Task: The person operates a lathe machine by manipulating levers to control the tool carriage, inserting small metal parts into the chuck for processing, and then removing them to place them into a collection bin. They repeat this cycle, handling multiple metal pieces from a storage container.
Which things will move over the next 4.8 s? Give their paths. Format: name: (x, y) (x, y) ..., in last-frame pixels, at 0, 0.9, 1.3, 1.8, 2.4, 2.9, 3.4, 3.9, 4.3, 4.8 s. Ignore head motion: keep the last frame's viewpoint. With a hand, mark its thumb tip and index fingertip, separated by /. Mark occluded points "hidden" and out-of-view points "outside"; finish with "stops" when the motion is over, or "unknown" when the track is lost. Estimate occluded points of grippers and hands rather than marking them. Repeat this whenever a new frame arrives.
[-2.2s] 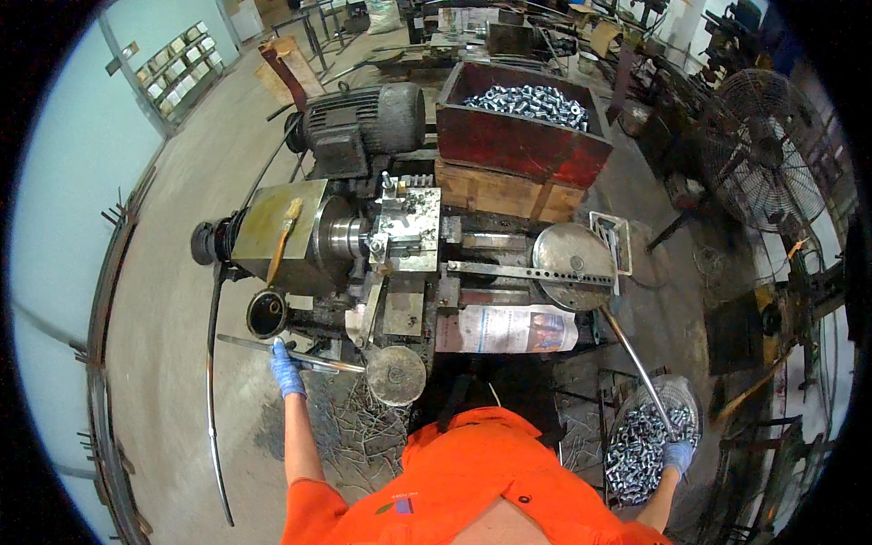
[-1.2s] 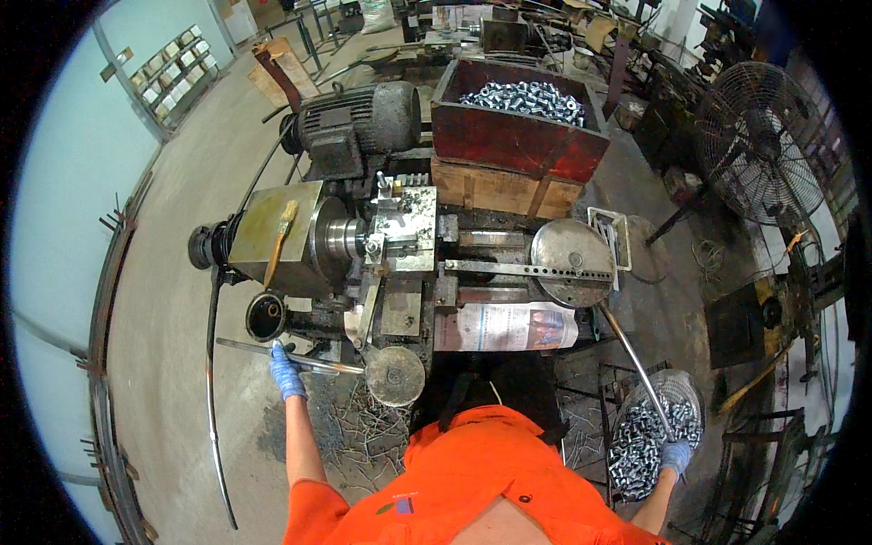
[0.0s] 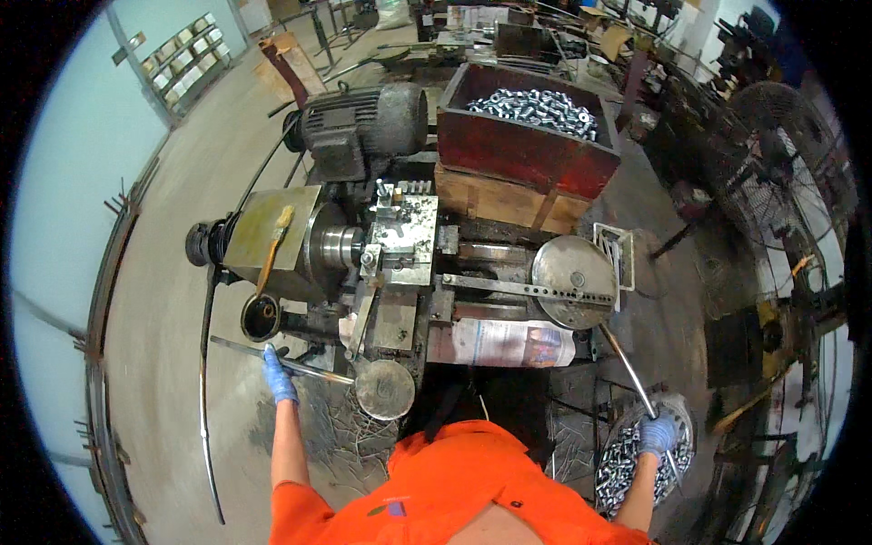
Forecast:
steel feed lever on large disc: (638, 388) (663, 284) stops
long bent chuck lever: (203, 375) (203, 375) (203, 375) (203, 375) (204, 385) (227, 398) (214, 387) (218, 345) stops
small metal part: (360, 248) (360, 248) (360, 248) (360, 248) (363, 247) (355, 245) (373, 229) hidden hidden hidden
left hand: (266, 348)/(279, 349) (311, 360)/(299, 351) (327, 364)/(319, 365) (287, 371)/(282, 370) (205, 390)/(206, 397) (239, 401)/(233, 410) (253, 382)/(243, 373) (315, 342)/(311, 336) (305, 338)/(301, 335) (307, 336)/(301, 333)
right hand: (649, 415)/(664, 409) (631, 339)/(646, 335) (628, 356)/(639, 356) (486, 263)/(496, 252) (354, 242)/(371, 240) (342, 276)/(367, 255) (357, 244)/(394, 227) (556, 220)/(573, 202) (643, 417)/(649, 420) (626, 417)/(635, 427)

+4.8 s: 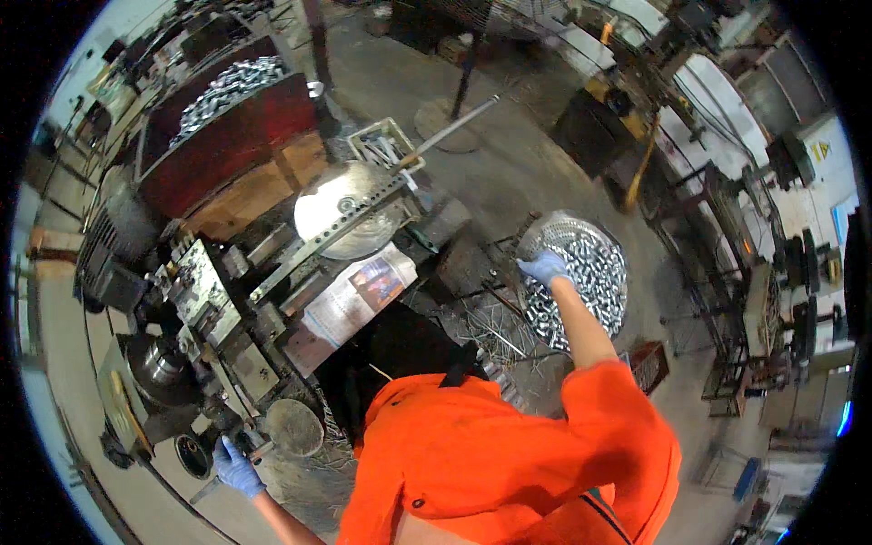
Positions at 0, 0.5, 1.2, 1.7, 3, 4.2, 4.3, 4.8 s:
long bent chuck lever: (191, 507) (191, 507) (248, 536) (256, 541) outside stops
wooden-handled brush: (127, 409) (127, 409) (127, 409) (127, 409) (127, 409) (146, 423) (140, 411) (141, 398)
small metal part: (523, 266) (378, 216) (186, 321) (176, 341) (186, 333) stops
left hand: (225, 436)/(223, 437) (220, 449)/(215, 446) outside/(255, 542) outside (169, 483)/(152, 486) (155, 425)/(140, 419) (152, 424)/(136, 417) (225, 490)/(227, 487)
right hand: (522, 264)/(539, 264) (381, 228)/(377, 226) (183, 365)/(189, 329) (158, 362)/(173, 340) (315, 228)/(317, 220) (425, 218)/(430, 218) (429, 197)/(434, 197) (472, 148)/(470, 117)

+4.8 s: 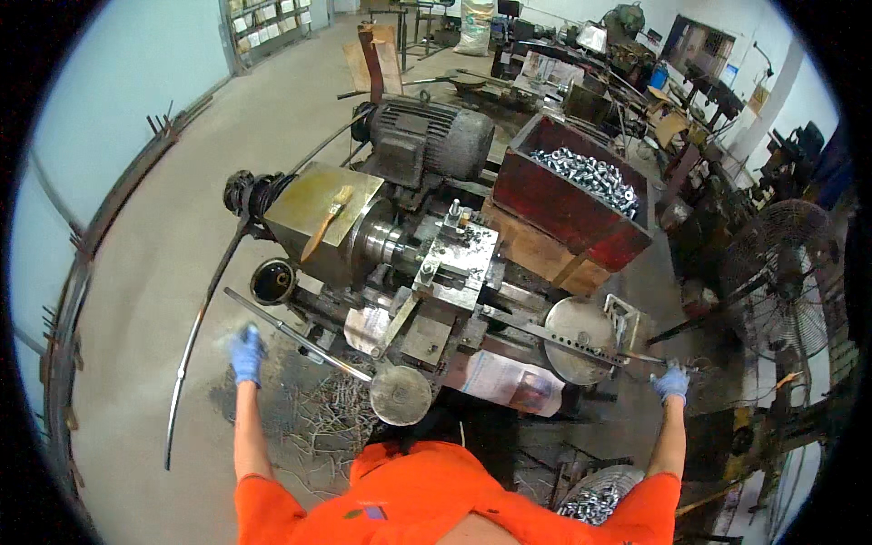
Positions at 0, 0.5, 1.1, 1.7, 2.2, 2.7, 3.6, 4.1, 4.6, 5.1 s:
steel feed lever on large disc: (657, 361) (650, 420) (639, 422) (623, 442) (621, 444) (620, 443) (618, 443) (616, 444) stops
left hand: (254, 327)/(255, 327) (308, 352)/(301, 347) (258, 324)/(260, 326) (267, 304)/(267, 313) stops
right hand: (653, 378)/(672, 358) (636, 416)/(650, 414) (658, 467)/(665, 472) (633, 512)/(642, 518) (631, 513)/(640, 521) (630, 516)/(638, 522) (626, 519)/(635, 523) (622, 520)/(632, 525) (620, 523)/(626, 529) (618, 525)/(625, 531)

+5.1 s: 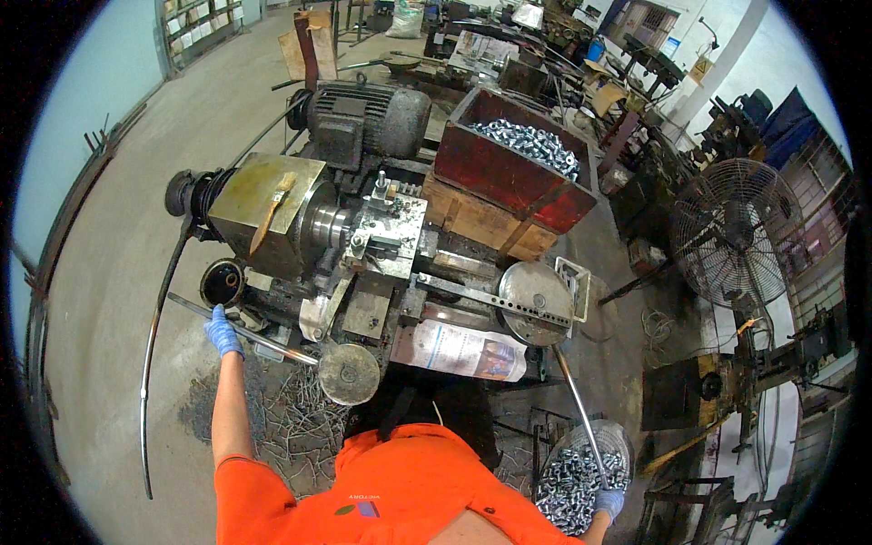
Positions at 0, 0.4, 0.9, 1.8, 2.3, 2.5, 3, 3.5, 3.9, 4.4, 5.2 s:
steel feed lever on large disc: (583, 413) (580, 413) (579, 413) (582, 393) (619, 322) stops
long bent chuck lever: (149, 357) (149, 357) (149, 357) (149, 357) (149, 357) (149, 357) (149, 357) (149, 357) (152, 348) (153, 362) (178, 357)
left hand: (219, 303)/(223, 310) (218, 303)/(223, 311) (217, 303)/(222, 310) (215, 305)/(222, 314) (212, 309)/(223, 316) (231, 334)/(229, 336) (275, 350)/(271, 350) (240, 344)/(235, 342) (168, 321)/(164, 314) (155, 352)/(152, 364) (185, 367)/(174, 372)
right hand: (601, 490)/(611, 495) (601, 490)/(609, 497) (599, 494)/(604, 499) (592, 423)/(612, 417) (595, 330)/(621, 319) (586, 363)/(603, 358) (551, 366)/(560, 364) (380, 307)/(395, 272) (351, 364)/(358, 332) (336, 263)/(351, 248) (326, 241)/(358, 234)

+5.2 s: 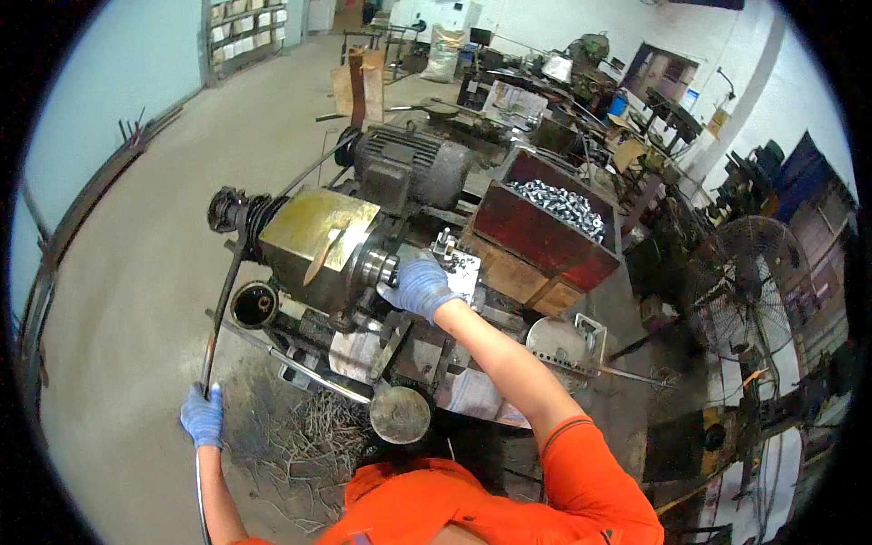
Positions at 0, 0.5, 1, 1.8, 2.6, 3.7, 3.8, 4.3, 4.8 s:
long bent chuck lever: (207, 375) (202, 371) (202, 371) (202, 371) (202, 371) (193, 393) (169, 369) (160, 339) (169, 357)
small metal part: hidden hidden hidden hidden (453, 309) (392, 269) (388, 269) (401, 274) (401, 274)
left hand: (215, 386)/(200, 389) (331, 350)/(325, 342) (326, 346)/(322, 341) (335, 345)/(324, 345) (262, 325)/(260, 319) (188, 406)/(182, 404) (163, 388)/(159, 382) (176, 329)/(168, 313) (334, 267)/(325, 243)
right hand: (384, 285)/(412, 281) (547, 228)/(562, 208) (626, 469)/(629, 477) (584, 483)/(591, 491) (456, 318)/(462, 306) (373, 275)/(390, 272) (377, 276)/(394, 274) (394, 288)/(405, 278) (535, 419)/(541, 419)

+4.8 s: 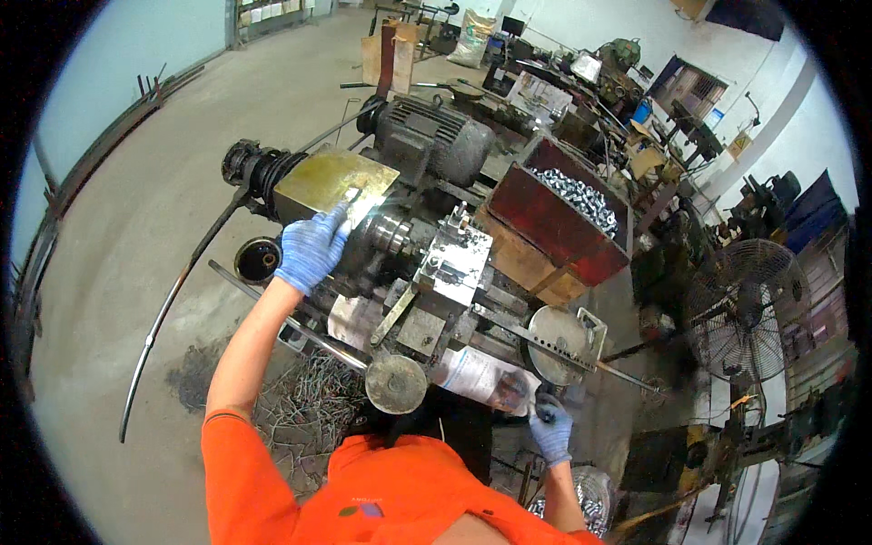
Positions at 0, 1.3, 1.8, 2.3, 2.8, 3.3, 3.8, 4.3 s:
steel feed lever on large disc: (628, 377) (628, 377) (626, 377) (626, 404) (595, 442) (591, 440) (584, 447) (586, 449)
wooden-handled brush: (337, 213) (361, 237) (340, 203) stops
left hand: (348, 227)/(341, 203) (359, 257)/(361, 239) (302, 218)/(298, 196) (241, 308)/(236, 288) (289, 337)/(283, 329) (240, 318)/(237, 312) (253, 279)/(252, 291) (252, 281)/(253, 298)
right hand: (530, 406)/(536, 407) (547, 410)/(551, 411) (621, 380)/(630, 378) (611, 401)/(625, 395) (592, 436)/(602, 441) (607, 484)/(617, 488) (598, 508)/(605, 514) (597, 509)/(604, 517)

